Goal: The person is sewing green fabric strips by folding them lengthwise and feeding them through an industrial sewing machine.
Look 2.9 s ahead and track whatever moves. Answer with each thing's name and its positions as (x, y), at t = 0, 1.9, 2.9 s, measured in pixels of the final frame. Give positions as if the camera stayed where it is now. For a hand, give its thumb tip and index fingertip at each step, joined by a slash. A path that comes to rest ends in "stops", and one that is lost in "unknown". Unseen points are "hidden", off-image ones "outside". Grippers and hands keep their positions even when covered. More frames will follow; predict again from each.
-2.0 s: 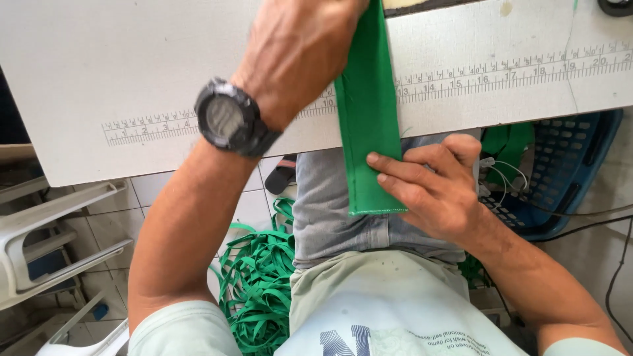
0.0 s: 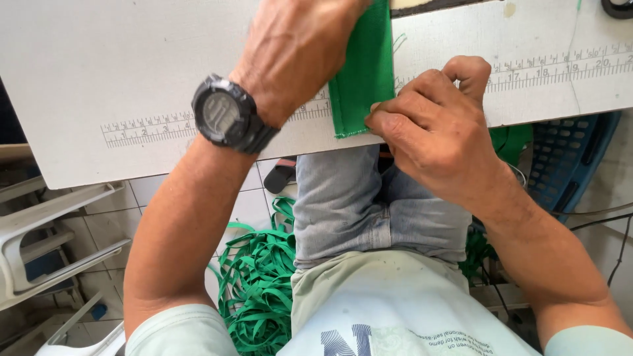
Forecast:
folded green fabric strip: (364, 61) (362, 25) (347, 9)
right hand: (378, 97)/(374, 120) (367, 34)/(371, 57) (362, 13)/(370, 34)

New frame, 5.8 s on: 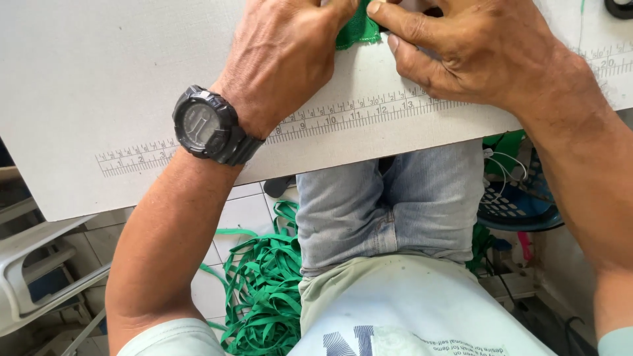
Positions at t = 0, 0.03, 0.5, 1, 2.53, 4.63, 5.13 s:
folded green fabric strip: (358, 28) (359, 31) (361, 28) outside outside outside hidden
left hand: (318, 13)/(348, 7) (318, 13)/(348, 7) (333, 17)/outside (354, 40)/(366, 19) (353, 17)/outside outside unknown
right hand: (398, 42)/(377, 10) (399, 41)/(379, 13) (404, 40)/(387, 26) (398, 50)/(381, 33) (380, 6)/outside (437, 84)/(450, 33) (441, 71)/(453, 31)

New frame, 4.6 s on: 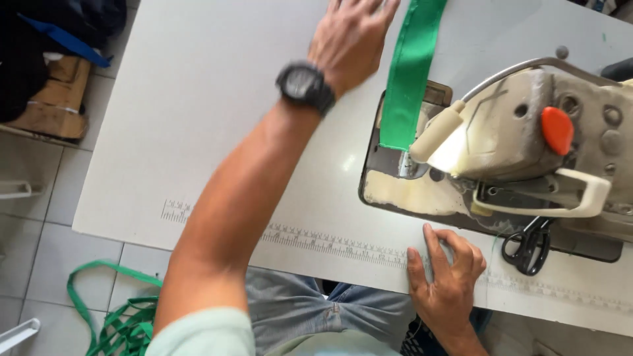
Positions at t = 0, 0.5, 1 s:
right hand: (413, 253)/(428, 229) (417, 246)/(429, 228) (427, 257)/(440, 234)

